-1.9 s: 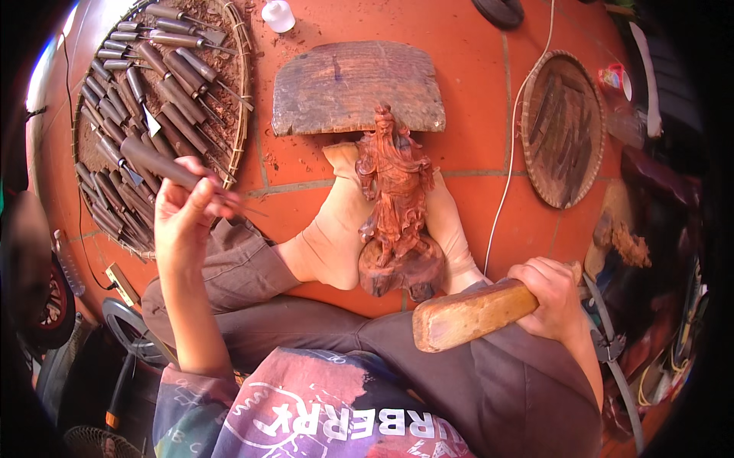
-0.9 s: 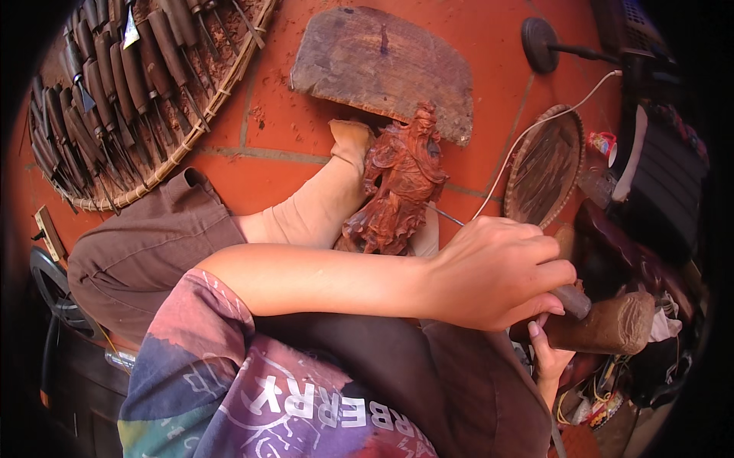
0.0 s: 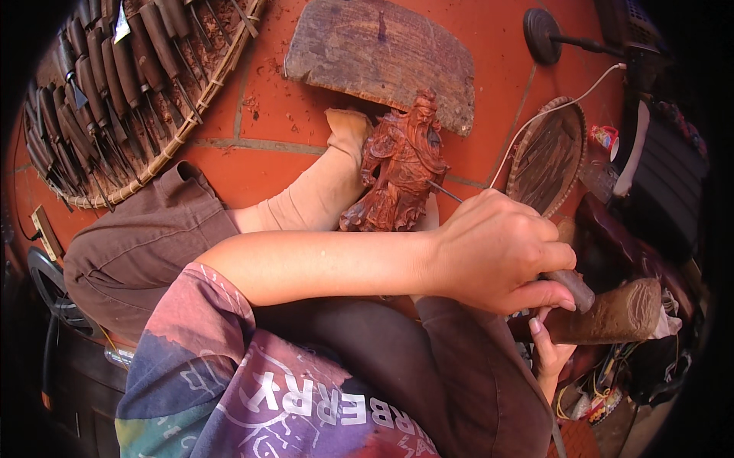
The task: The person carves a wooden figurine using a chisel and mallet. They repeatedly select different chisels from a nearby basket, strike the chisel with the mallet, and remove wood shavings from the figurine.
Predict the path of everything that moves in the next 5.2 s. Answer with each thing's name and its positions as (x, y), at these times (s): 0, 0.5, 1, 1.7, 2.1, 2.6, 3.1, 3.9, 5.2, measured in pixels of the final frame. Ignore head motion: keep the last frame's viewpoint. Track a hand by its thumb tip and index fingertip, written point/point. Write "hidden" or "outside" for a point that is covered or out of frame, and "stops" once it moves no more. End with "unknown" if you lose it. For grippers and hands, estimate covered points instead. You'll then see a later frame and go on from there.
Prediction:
wooden mallet: (602, 315) (617, 331) (640, 316) (644, 285) (568, 273) (490, 286) (465, 278) (450, 291) (445, 294)
thin chisel with dark wooden handle: (559, 281) (573, 269) (559, 260) (567, 337) (359, 192) (91, 75) (150, 36) stops
left hand: (554, 305)/(558, 265) (572, 315)/(574, 253) (572, 304)/(564, 227) (570, 343)/(561, 312) (373, 233)/(357, 188) (169, 119)/(159, 113) (221, 62)/(206, 64) (85, 113)/(92, 104) (89, 95)/(103, 102)
right hand: (528, 327)/(557, 289) (552, 326)/(582, 296) (592, 326)/(630, 294) (565, 317)/(592, 286) (521, 322)/(535, 294) (494, 322)/(502, 296) (485, 321)/(490, 290) (481, 342)/(475, 308) (479, 342)/(476, 310)

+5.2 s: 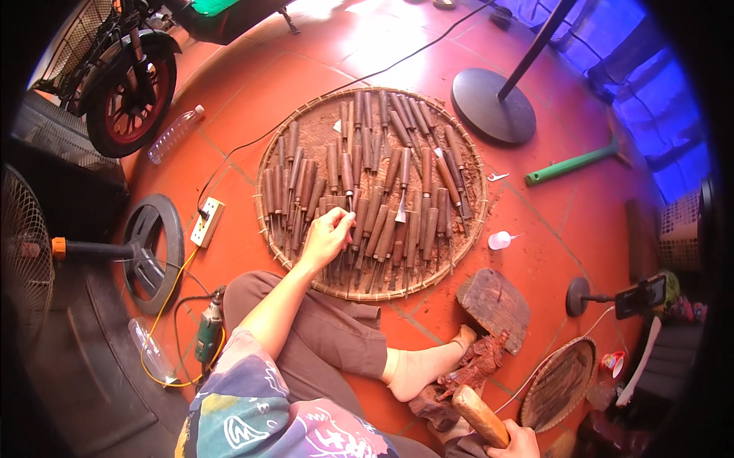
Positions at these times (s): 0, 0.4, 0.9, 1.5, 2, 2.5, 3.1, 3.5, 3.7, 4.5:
thin chisel with dark wooden handle: (413, 238) (413, 238) (413, 238) (413, 238) (413, 238) (413, 238) (409, 205) (419, 223) (412, 238) (412, 238)
left hand: (352, 215)/(351, 225) (357, 211)/(356, 222) (362, 217)/(360, 226) (356, 218)/(355, 227) (432, 260)/(429, 250) (448, 269)/(440, 249) (406, 248)/(403, 239) (408, 254)/(405, 240) (421, 264)/(416, 249) (421, 321)/(414, 320)

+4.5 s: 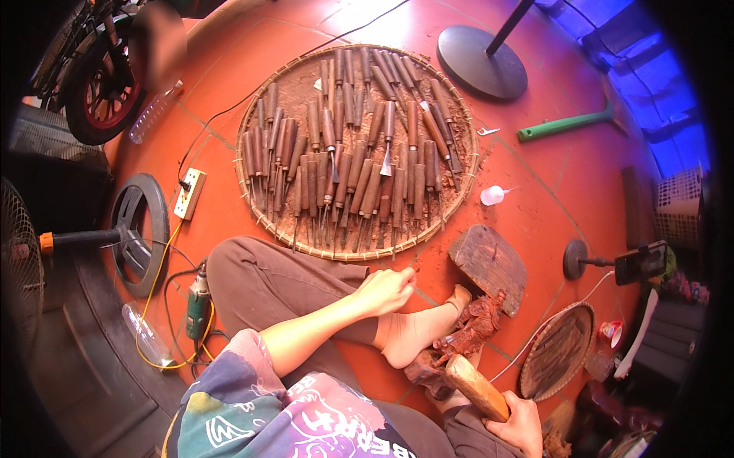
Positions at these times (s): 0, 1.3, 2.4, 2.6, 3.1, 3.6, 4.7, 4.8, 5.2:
left hand: (413, 285)/(405, 284) (329, 178)/(321, 173) (245, 130)/(242, 127) (232, 156)/(231, 160) (253, 184)/(245, 187) (293, 181)/(283, 184) (336, 176)/(331, 178) (351, 168)/(345, 169) (424, 185)/(398, 158)

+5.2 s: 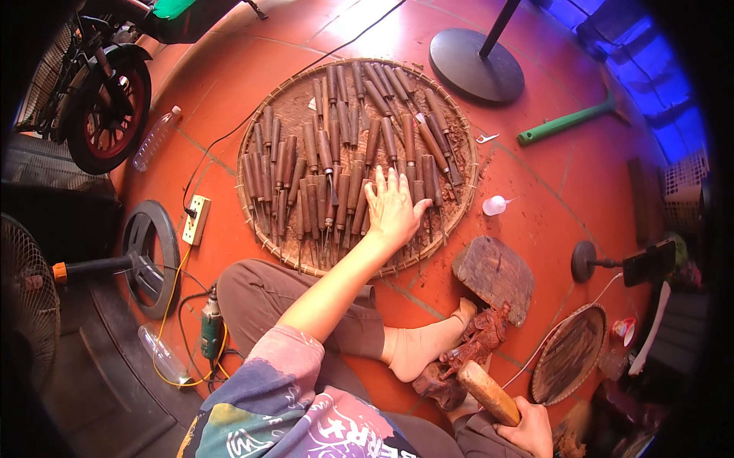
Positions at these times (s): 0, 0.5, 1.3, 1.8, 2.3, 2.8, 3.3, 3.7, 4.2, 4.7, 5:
left hand: (427, 200)/(399, 174) (337, 162)/(317, 156) (305, 154)/(287, 149) (305, 151)/(300, 153) (304, 152)/(301, 152) (342, 111)/(343, 112) (343, 109)/(329, 100) (346, 95)/(346, 99) (352, 117)/(352, 118) (378, 110)/(372, 108) (397, 117)/(400, 114)

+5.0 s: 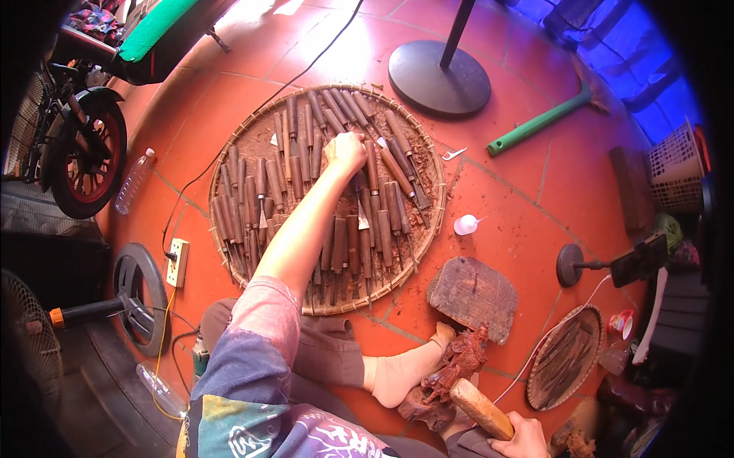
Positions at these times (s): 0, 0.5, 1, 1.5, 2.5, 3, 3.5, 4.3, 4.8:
slim chisel with grey-brown handle: (233, 165) (233, 165) (233, 165) (233, 165) (211, 160) (210, 147) (230, 170) stops
chisel with brown wooden handle: hidden hidden hidden (222, 217) (222, 217) (222, 217) (222, 217) (225, 211) (221, 188)
left hand: (359, 143)/(362, 139) (323, 181)/(322, 176) (247, 204)/(246, 197) (311, 213)/(312, 210) (223, 167)/(215, 175) (211, 145)/(219, 149) (219, 176)/(218, 179) (234, 238)/(233, 240) (231, 235)/(231, 235)

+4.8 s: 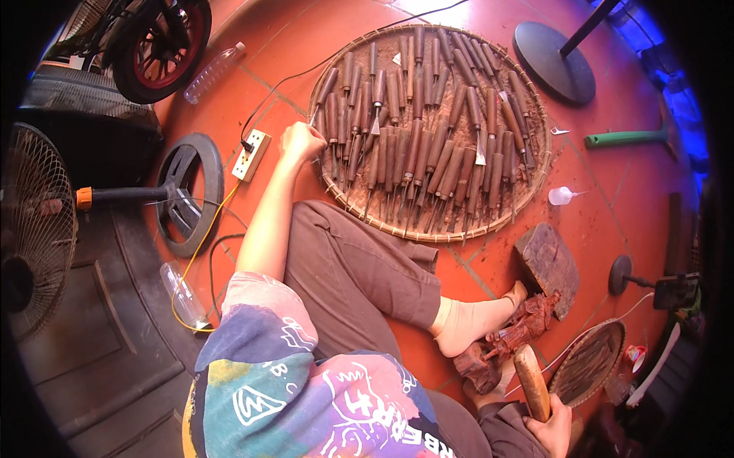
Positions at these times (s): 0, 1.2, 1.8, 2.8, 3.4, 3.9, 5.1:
wooden mallet: (532, 384) (531, 389) (523, 391) (518, 402) (517, 408) (517, 407) (522, 405)
thin chisel with dark wooden handle: (475, 189) (475, 189) (475, 189) (487, 186) (560, 322) (567, 326) (568, 322)
left hand: (321, 140)/(319, 140) (359, 156)/(348, 157) (460, 231)/(454, 228) (468, 198)/(461, 196) (523, 324)/(528, 315) (531, 323)/(535, 320) (534, 324)/(540, 319)
right hand: (529, 421)/(537, 405) (524, 425)/(540, 411) (519, 427)/(536, 410) (516, 432)/(531, 418) (513, 438)/(529, 423) (515, 437)/(529, 423) (523, 436)/(539, 419)

